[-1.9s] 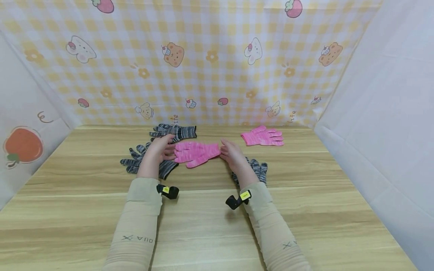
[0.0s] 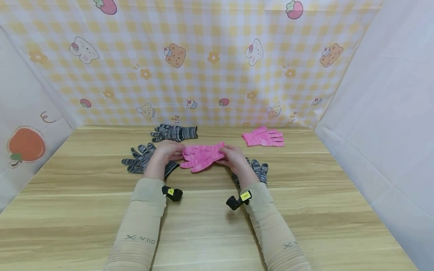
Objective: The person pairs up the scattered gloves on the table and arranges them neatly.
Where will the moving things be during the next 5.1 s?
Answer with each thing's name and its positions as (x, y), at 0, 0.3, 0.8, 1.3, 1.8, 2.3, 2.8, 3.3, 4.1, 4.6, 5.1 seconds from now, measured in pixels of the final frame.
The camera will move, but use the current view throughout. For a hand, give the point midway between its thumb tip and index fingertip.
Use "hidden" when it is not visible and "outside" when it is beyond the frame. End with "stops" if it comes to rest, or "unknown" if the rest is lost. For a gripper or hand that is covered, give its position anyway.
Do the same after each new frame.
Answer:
pink knit glove: (203, 155) (204, 154) (206, 150) (209, 144) (216, 138) (220, 134) (221, 133) (214, 136) (207, 140) (204, 146) (204, 154)
left hand: (182, 148) (183, 147) (184, 144) (193, 146) (201, 145) (199, 147) (199, 146) (197, 137) (194, 134) (192, 138) (195, 146)
right hand: (216, 148) (216, 146) (218, 141) (218, 136) (220, 130) (226, 125) (227, 125) (221, 130) (215, 143) (210, 151) (211, 157)

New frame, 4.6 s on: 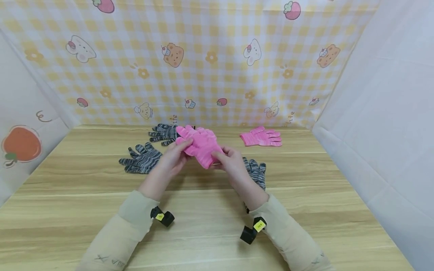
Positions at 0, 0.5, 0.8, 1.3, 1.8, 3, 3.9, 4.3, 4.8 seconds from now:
pink knit glove: (202, 145) (202, 153) (202, 159) (205, 167) (207, 176) (208, 185) (209, 185) stops
left hand: (191, 138) (193, 146) (194, 151) (197, 163) (199, 171) (197, 168) (195, 164) (200, 181) (203, 188)
right hand: (209, 151) (210, 157) (211, 158) (216, 161) (219, 165) (220, 176) (218, 182) (214, 185) (213, 191)

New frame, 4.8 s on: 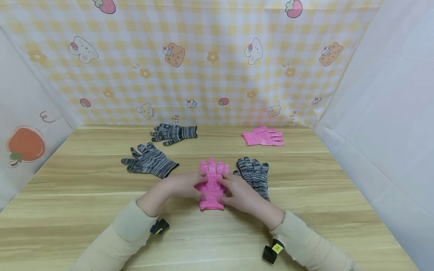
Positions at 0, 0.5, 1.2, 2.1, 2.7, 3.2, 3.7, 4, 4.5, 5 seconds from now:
left hand: (204, 188) (205, 188) (210, 172) (221, 140) (228, 130) (234, 130) (234, 132) (235, 132) (237, 134) (240, 135)
right hand: (215, 191) (214, 191) (224, 176) (261, 131) (276, 128) (281, 129) (283, 130) (283, 133) (282, 134) (275, 136)

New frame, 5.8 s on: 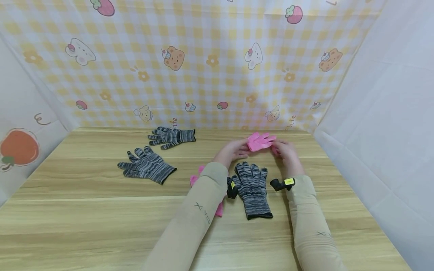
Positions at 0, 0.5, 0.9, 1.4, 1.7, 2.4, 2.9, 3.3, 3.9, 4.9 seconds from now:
pink knit glove: (260, 142) (259, 141) (259, 139) (258, 138) (259, 137) (259, 140) (259, 139) (258, 139) (251, 140) (242, 147)
left hand: (248, 142) (248, 143) (251, 139) (251, 135) (253, 134) (253, 140) (250, 141) (245, 139) (239, 138) (233, 144)
right hand: (270, 142) (270, 141) (271, 143) (271, 144) (269, 141) (265, 138) (264, 136) (262, 135) (259, 133) (249, 140)

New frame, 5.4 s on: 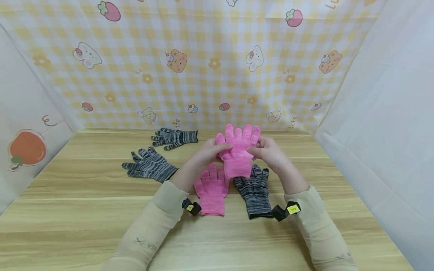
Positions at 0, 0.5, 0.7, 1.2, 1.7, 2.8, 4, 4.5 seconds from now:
pink knit glove: (237, 152) (231, 160) (227, 164) (219, 172) (215, 180) (213, 186) (212, 190) (213, 191)
left hand: (231, 147) (224, 154) (220, 156) (212, 164) (207, 166) (203, 167) (198, 172) (195, 169)
right hand: (245, 148) (239, 156) (235, 159) (226, 165) (222, 168) (218, 177) (219, 178) (227, 169)

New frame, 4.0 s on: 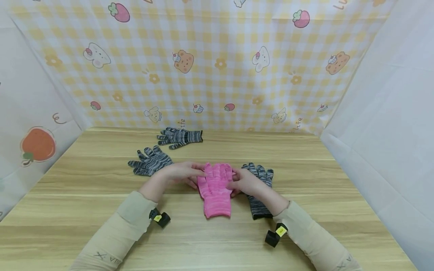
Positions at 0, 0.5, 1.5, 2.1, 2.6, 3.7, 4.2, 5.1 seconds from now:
left hand: (203, 171) (199, 169) (198, 179) (195, 179) (196, 178) (200, 168) (200, 171) (200, 175)
right hand: (224, 177) (231, 169) (219, 198) (219, 216) (221, 216) (220, 208) (219, 213) (224, 218)

